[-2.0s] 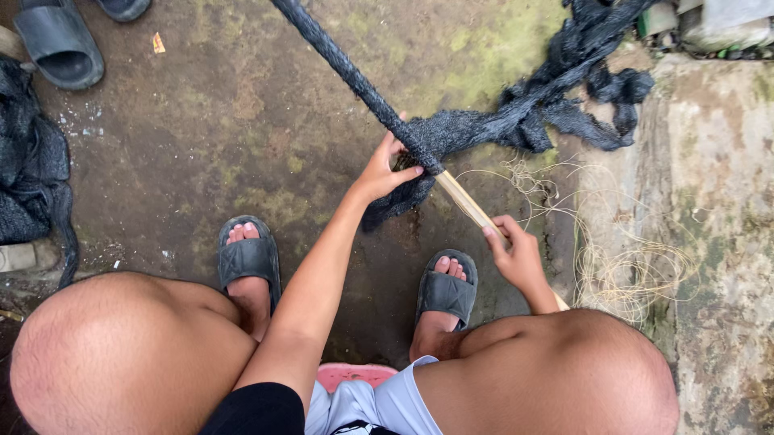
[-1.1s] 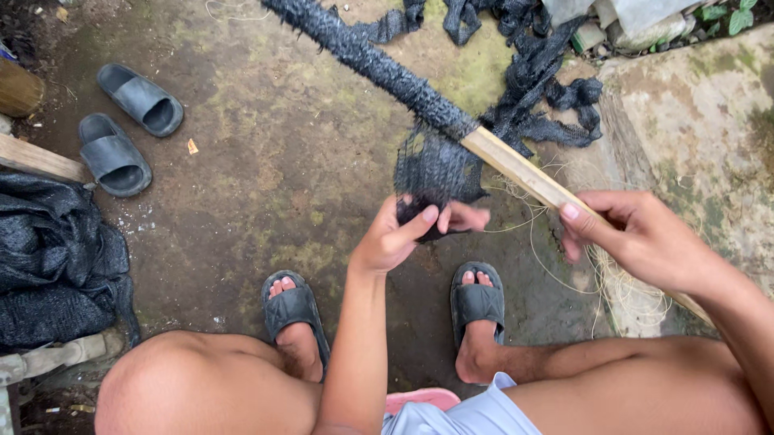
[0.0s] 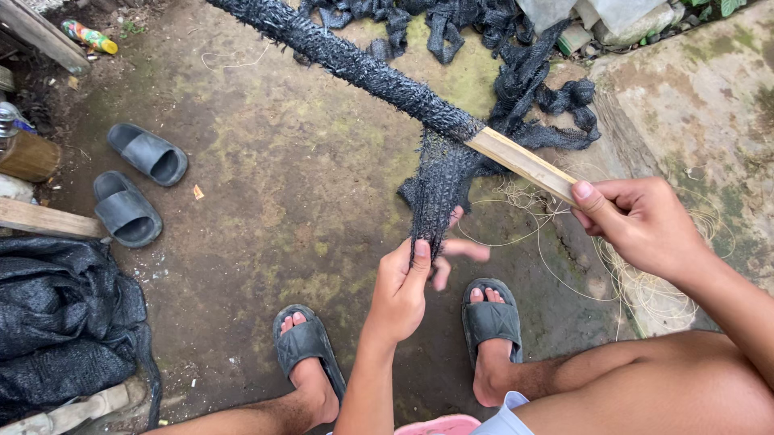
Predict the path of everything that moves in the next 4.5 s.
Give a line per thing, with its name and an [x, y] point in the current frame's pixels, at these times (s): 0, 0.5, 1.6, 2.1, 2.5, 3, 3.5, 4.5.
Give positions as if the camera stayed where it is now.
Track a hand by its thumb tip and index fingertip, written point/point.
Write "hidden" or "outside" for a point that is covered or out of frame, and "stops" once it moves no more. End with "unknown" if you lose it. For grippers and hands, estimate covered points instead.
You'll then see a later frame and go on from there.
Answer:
bamboo stick wrapped in black netting: [438, 111] [437, 116] [384, 159] [385, 172] [396, 163] [404, 154] [389, 169] [410, 184]
long strip of black netting: [435, 211] [437, 212] [456, 243] [457, 244] [458, 246] [452, 239] [433, 233] [435, 243]
left hand: [420, 240]/[459, 228] [432, 241]/[454, 255] [467, 262]/[490, 272] [470, 261]/[491, 271] [470, 262]/[491, 272] [446, 252]/[454, 252] [413, 232]/[416, 198] [451, 223]/[443, 220]
right hand: [576, 188]/[593, 230] [575, 185]/[590, 218] [550, 218]/[571, 223] [532, 233]/[570, 236] [528, 236]/[583, 246] [545, 228]/[557, 234] [536, 230]/[567, 238] [469, 238]/[476, 266]

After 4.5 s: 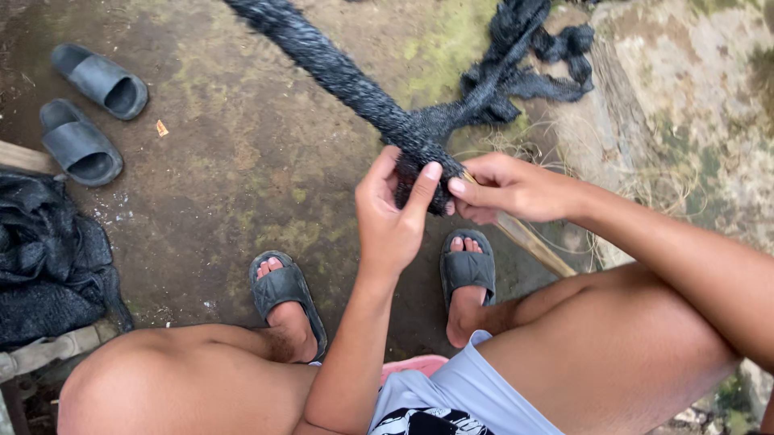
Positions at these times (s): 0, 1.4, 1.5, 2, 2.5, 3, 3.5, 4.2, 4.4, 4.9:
bamboo stick wrapped in black netting: [393, 123] [385, 111] [384, 110] [382, 107] [369, 135] [371, 175] [358, 159] [369, 180] [370, 171] [377, 139]
long strip of black netting: [417, 187] [427, 209] [425, 208] [426, 187] [433, 209] [438, 225] [431, 215] [445, 237] [446, 236] [439, 217]
left hand: [434, 166]/[427, 163] [438, 189]/[435, 200] [437, 191]/[435, 198] [438, 183]/[440, 190] [440, 189]/[447, 213] [443, 192]/[452, 213] [421, 168]/[446, 204] [452, 211]/[457, 227] [459, 213]/[459, 236] [445, 203]/[446, 218]
right hand: [452, 184]/[457, 215] [487, 176]/[492, 211] [486, 175]/[490, 209] [479, 164]/[488, 196] [467, 179]/[481, 182] [478, 199]/[476, 173] [482, 195]/[468, 159] [462, 172]/[436, 226] [462, 199]/[455, 236] [458, 177]/[458, 207]

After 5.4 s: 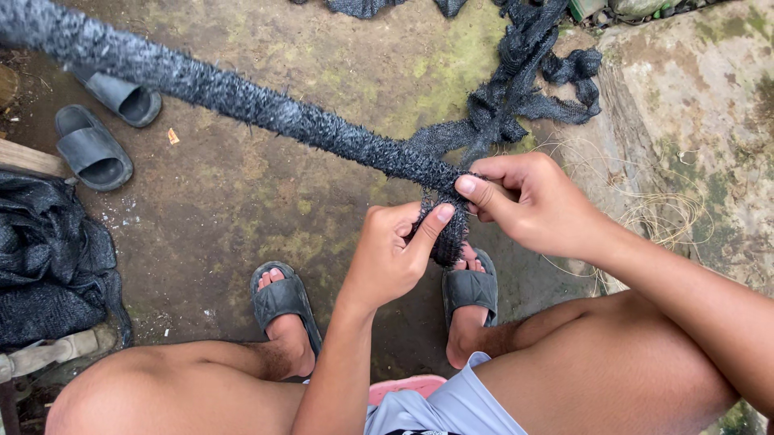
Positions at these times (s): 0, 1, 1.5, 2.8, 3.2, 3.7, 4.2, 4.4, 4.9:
bamboo stick wrapped in black netting: [387, 156] [382, 183] [380, 180] [393, 150] [406, 141] [415, 135] [409, 141] [404, 152] [384, 177]
left hand: [449, 211]/[462, 228] [447, 209]/[433, 230] [444, 200]/[422, 236] [441, 205]/[448, 202] [445, 204]/[453, 204] [453, 209]/[461, 202] [452, 204]/[444, 215] [451, 209]/[441, 218] [445, 210]/[435, 221]
right hand: [461, 182]/[478, 210] [454, 220]/[453, 179] [462, 260]/[438, 170] [445, 177]/[434, 201] [452, 168]/[452, 197] [457, 161]/[449, 183] [446, 166]/[446, 165] [438, 175]/[436, 168] [443, 185]/[442, 204]

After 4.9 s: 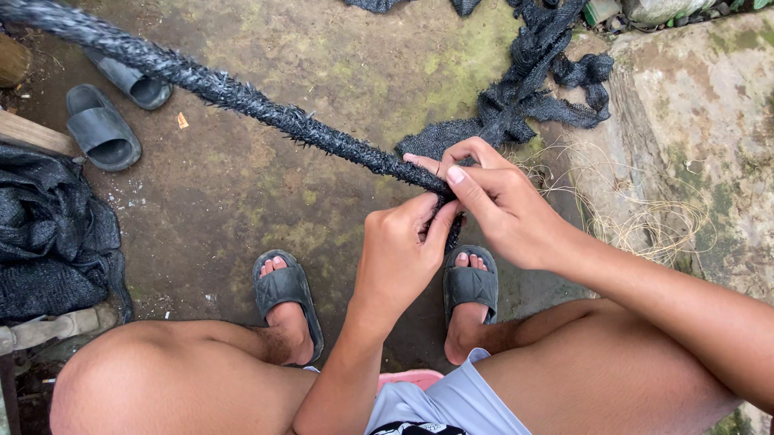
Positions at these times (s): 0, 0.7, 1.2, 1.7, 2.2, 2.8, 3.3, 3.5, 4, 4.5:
bamboo stick wrapped in black netting: [393, 167] [400, 154] [410, 156] [427, 141] [481, 112] [624, 95] [654, 110] [640, 101] [624, 106] [709, 114]
long strip of black netting: [450, 227] [460, 217] [463, 225] [455, 218] [455, 188] [495, 178] [543, 156] [543, 156] [543, 156] [408, 139]
left hand: [453, 202]/[441, 213] [459, 195]/[459, 201] [462, 205]/[466, 193] [454, 210]/[458, 195] [426, 222]/[424, 203] [468, 230]/[480, 213] [382, 160]/[378, 191] [411, 171]/[398, 200] [494, 198]/[471, 136] [297, 190]/[296, 183]
right hand: [452, 177]/[449, 196] [453, 175]/[446, 183] [472, 183]/[448, 193] [469, 163]/[447, 185] [504, 127]/[464, 140] [647, 63]/[587, 77] [676, 70]/[629, 87] [660, 66]/[607, 80] [648, 89]/[584, 102] [745, 60]/[677, 86]

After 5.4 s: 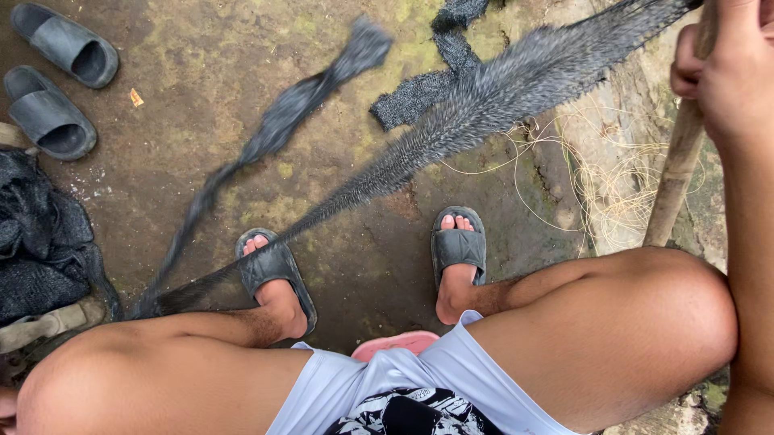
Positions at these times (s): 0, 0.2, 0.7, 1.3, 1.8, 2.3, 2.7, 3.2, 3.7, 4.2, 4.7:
bamboo stick wrapped in black netting: [692, 109] [663, 95] [530, 23] [427, 26] [412, 19] [411, 26] [413, 26] [428, 6] outside [410, 29] [403, 53]
long strip of black netting: [333, 203] [346, 218] [347, 226] [371, 193] [355, 182] [352, 186] [370, 189] [360, 195] [368, 200] [371, 208] [373, 225]
left hand: [91, 292]/[81, 277] [98, 285]/[93, 269] [402, 170]/[391, 69] [407, 73]/[407, 83] [393, 89]/[371, 117] [368, 62]/[370, 108] [384, 88]/[376, 119] [391, 83]/[351, 129] [389, 84]/[356, 137] [398, 95]/[369, 134] [418, 121]/[389, 148]
right hand: outside/[693, 40] outside/[673, 38] [549, 15]/[493, 45] [465, 31]/[425, 59] [434, 78]/[432, 102] [444, 86]/[450, 121] [453, 80]/[459, 124] [465, 58]/[465, 108] [467, 47]/[472, 103] [434, 73]/[453, 100] [450, 78]/[455, 133]

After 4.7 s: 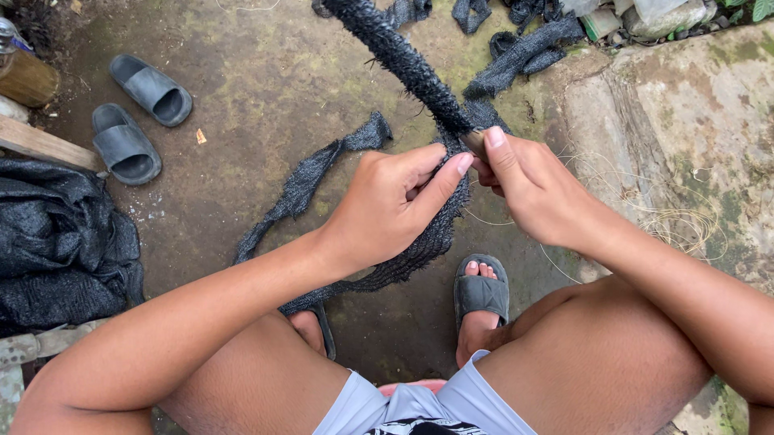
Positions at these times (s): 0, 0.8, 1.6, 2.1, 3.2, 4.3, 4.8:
bamboo stick wrapped in black netting: [447, 111] [439, 126] [422, 125] [418, 111] [430, 91] [450, 89] [454, 90]
long strip of black netting: [414, 254] [410, 247] [396, 249] [380, 222] [395, 222] [398, 225] [385, 221]
left hand: [462, 165]/[433, 187] [450, 158]/[416, 183] [441, 141]/[395, 187] [423, 138]/[386, 168] [422, 155]/[368, 176] [422, 159]/[376, 179] [409, 156]/[411, 159]
right hand: [488, 133]/[488, 180] [460, 163]/[507, 167] [473, 184]/[468, 170] [508, 168]/[526, 207] [507, 153]/[510, 189] [521, 156]/[530, 188] [527, 161]/[531, 195]

